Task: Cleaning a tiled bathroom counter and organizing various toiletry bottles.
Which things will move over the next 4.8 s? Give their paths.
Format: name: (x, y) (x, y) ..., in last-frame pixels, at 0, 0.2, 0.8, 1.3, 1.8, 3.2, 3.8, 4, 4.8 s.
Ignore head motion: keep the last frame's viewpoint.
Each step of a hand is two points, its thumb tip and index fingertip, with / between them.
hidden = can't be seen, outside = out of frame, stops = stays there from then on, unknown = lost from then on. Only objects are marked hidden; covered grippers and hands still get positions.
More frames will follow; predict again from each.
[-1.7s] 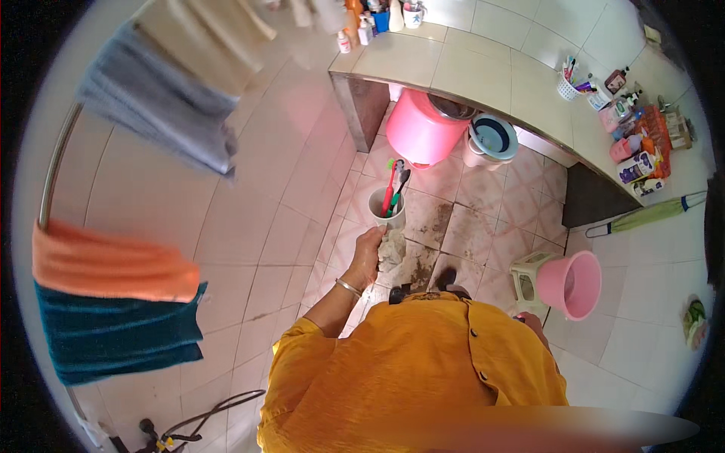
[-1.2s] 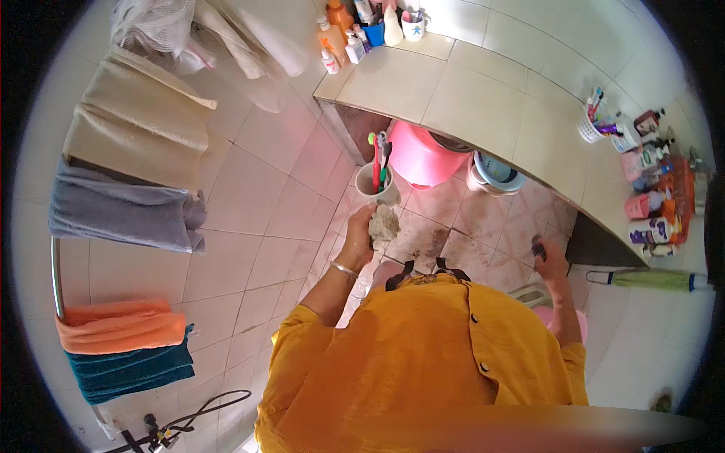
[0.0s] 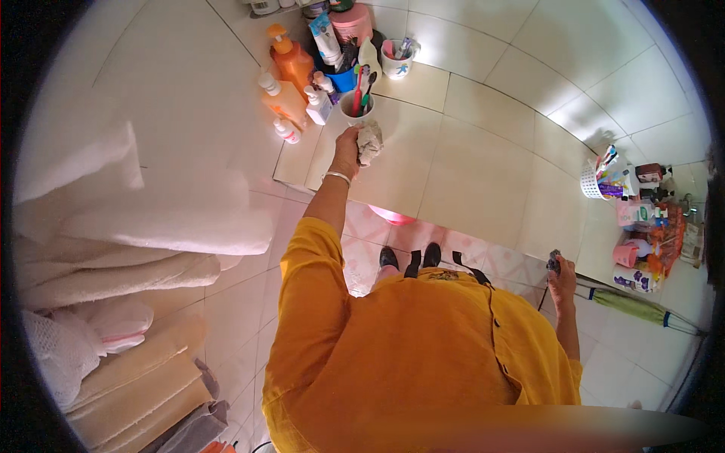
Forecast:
white mug with toothbrushes: (357, 109) (379, 104) (420, 71) (421, 66) (430, 63) stops
beige cleaning rag: (369, 142) (390, 139) (450, 93) (461, 77) (433, 105) (305, 152) (455, 150) (391, 107) (496, 97)
steel wool scourer: (554, 263) (555, 262) (565, 281) (564, 275) (559, 260) (575, 245) (575, 220) stops
left hand: (361, 125)/(371, 123) (380, 120)/(392, 119) (438, 78)/(444, 82) (446, 69)/(447, 72) (413, 93)/(420, 102) (318, 156)/(304, 152) (448, 163)/(452, 153) (402, 122)/(401, 111) (502, 115)/(503, 106)
right hand: (553, 267)/(559, 255) (556, 271)/(559, 256) (563, 289)/(568, 274) (562, 288)/(568, 274) (560, 271)/(564, 256) (562, 251)/(570, 241) (540, 231)/(545, 214) stops

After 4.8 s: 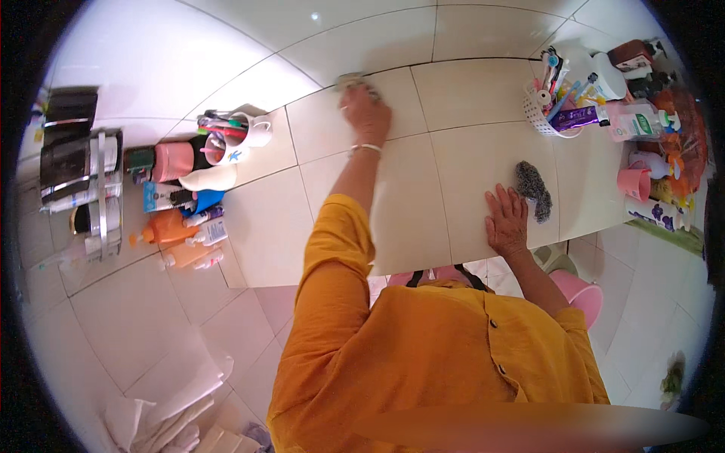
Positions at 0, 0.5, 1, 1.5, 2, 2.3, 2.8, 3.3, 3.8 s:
beige cleaning rag: (355, 85) (492, 164) (486, 171) (479, 178) (479, 178) (492, 178) (256, 48) (319, 84) (350, 14)
white perforated basket of toothpaste and brushes: (553, 108) (553, 108) (550, 108) (475, 108) (406, 88) stops
left hand: (377, 98)/(371, 87) (477, 180)/(487, 172) (544, 113)/(533, 113) (462, 116)/(461, 113) (437, 128)/(429, 127) (481, 199)/(490, 170) (277, 74)/(256, 64) (323, 99)/(326, 86) (342, 35)/(358, 24)

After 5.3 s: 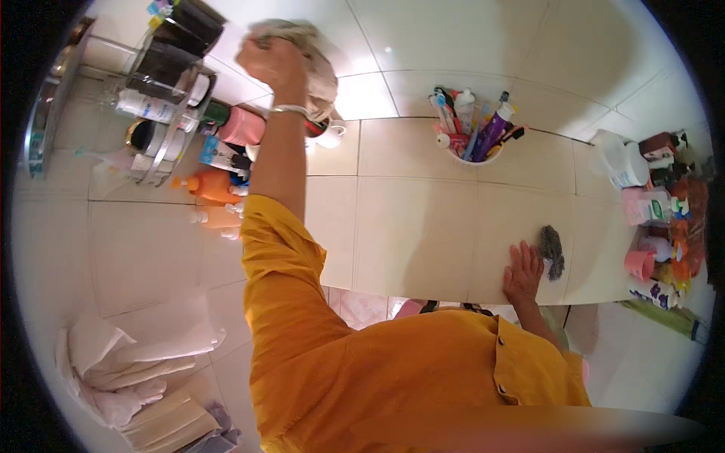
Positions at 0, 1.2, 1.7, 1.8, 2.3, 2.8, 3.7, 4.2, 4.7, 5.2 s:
beige cleaning rag: (310, 62) (410, 195) stops
steel wool scourer: (551, 250) (551, 250) (509, 241) (508, 222) (469, 101) (448, 90) (435, 91) (526, 41) (525, 36) (379, 54)
white perforated basket of toothpaste and brushes: (473, 137) (494, 153) (589, 202) stops
left hand: (273, 38)/(271, 31) (490, 154)/(489, 157) (472, 201)/(470, 181) (426, 217)/(422, 199) (377, 251)/(358, 243) (377, 249)/(357, 245) (378, 251)/(359, 245) (378, 250)/(358, 244) (377, 250)/(356, 246) (384, 250)/(361, 245)
right hand: (513, 266)/(517, 245) (529, 268)/(537, 248) (507, 249)/(504, 235) (508, 226)/(504, 214) (477, 98)/(470, 93) (458, 94)/(457, 95) (453, 103)/(454, 98) (541, 51)/(531, 40) (541, 46)/(532, 36) (390, 53)/(391, 49)

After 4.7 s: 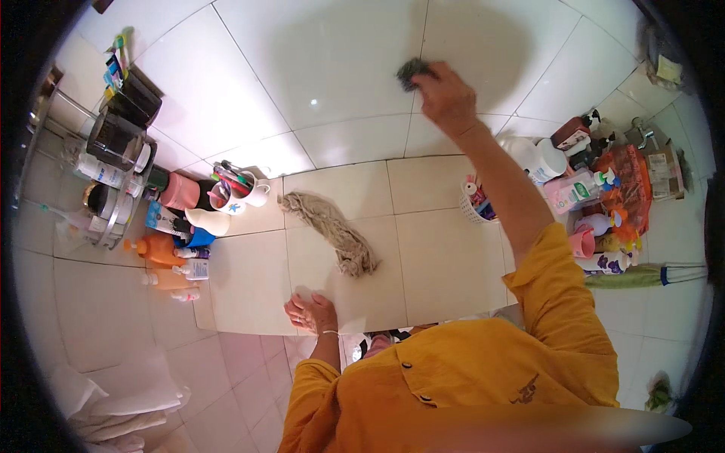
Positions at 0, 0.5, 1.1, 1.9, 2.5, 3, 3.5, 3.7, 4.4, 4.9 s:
steel wool scourer: (411, 74) (296, 112) (235, 72) (205, 113) (251, 135) (251, 141) (305, 169) (341, 184) (297, 179) (293, 173)
right hand: (432, 78)/(422, 71) (301, 111)/(301, 108) (260, 76)/(251, 77) (227, 117)/(226, 114) (261, 127)/(257, 123) (265, 138)/(260, 133) (325, 175)/(321, 171) (353, 184)/(346, 179) (294, 163)/(295, 163) (292, 155)/(292, 155)

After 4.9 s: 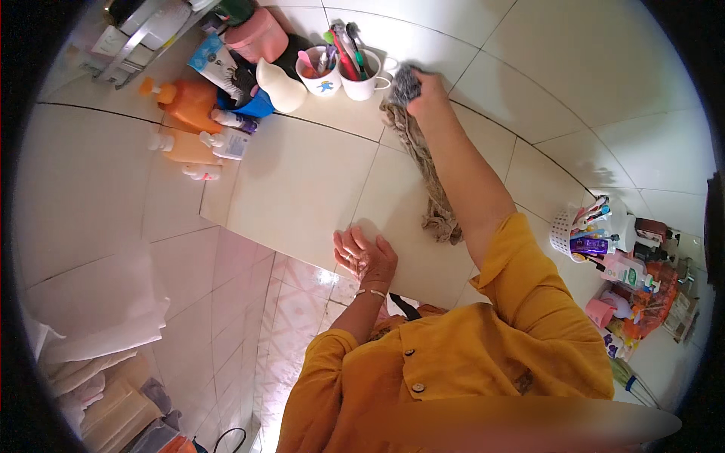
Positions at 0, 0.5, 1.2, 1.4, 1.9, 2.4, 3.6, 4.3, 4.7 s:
beige cleaning rag: (429, 183) (429, 183) (429, 183) (429, 183) (429, 183) (418, 186) outside (426, 71) (657, 64)
steel wool scourer: (404, 85) (395, 81) (399, 84) (397, 81) (483, 163) (477, 186) stops
right hand: (410, 64)/(408, 64) (407, 63)/(409, 65) (409, 66)/(410, 66) (407, 65)/(408, 66) (476, 150)/(480, 142) (421, 227)/(416, 216) unknown

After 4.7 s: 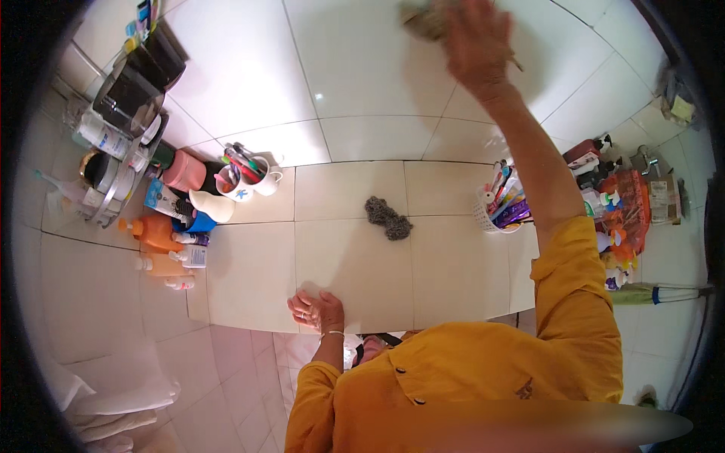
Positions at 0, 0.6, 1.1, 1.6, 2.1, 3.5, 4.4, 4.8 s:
beige cleaning rag: (428, 20) (417, 117) (527, 42) (428, 139) (389, 158) (419, 164) stops
steel wool scourer: (387, 219) (387, 219) (387, 219) (387, 219) (387, 219) (499, 49) (498, 35) (495, 32)
right hand: (459, 31)/(454, 10) (419, 136)/(423, 118) (513, 60)/(522, 39) (437, 144)/(433, 129) (402, 161)/(395, 149) (500, 58)/(505, 45) (512, 46)/(515, 34) (517, 41)/(513, 34)

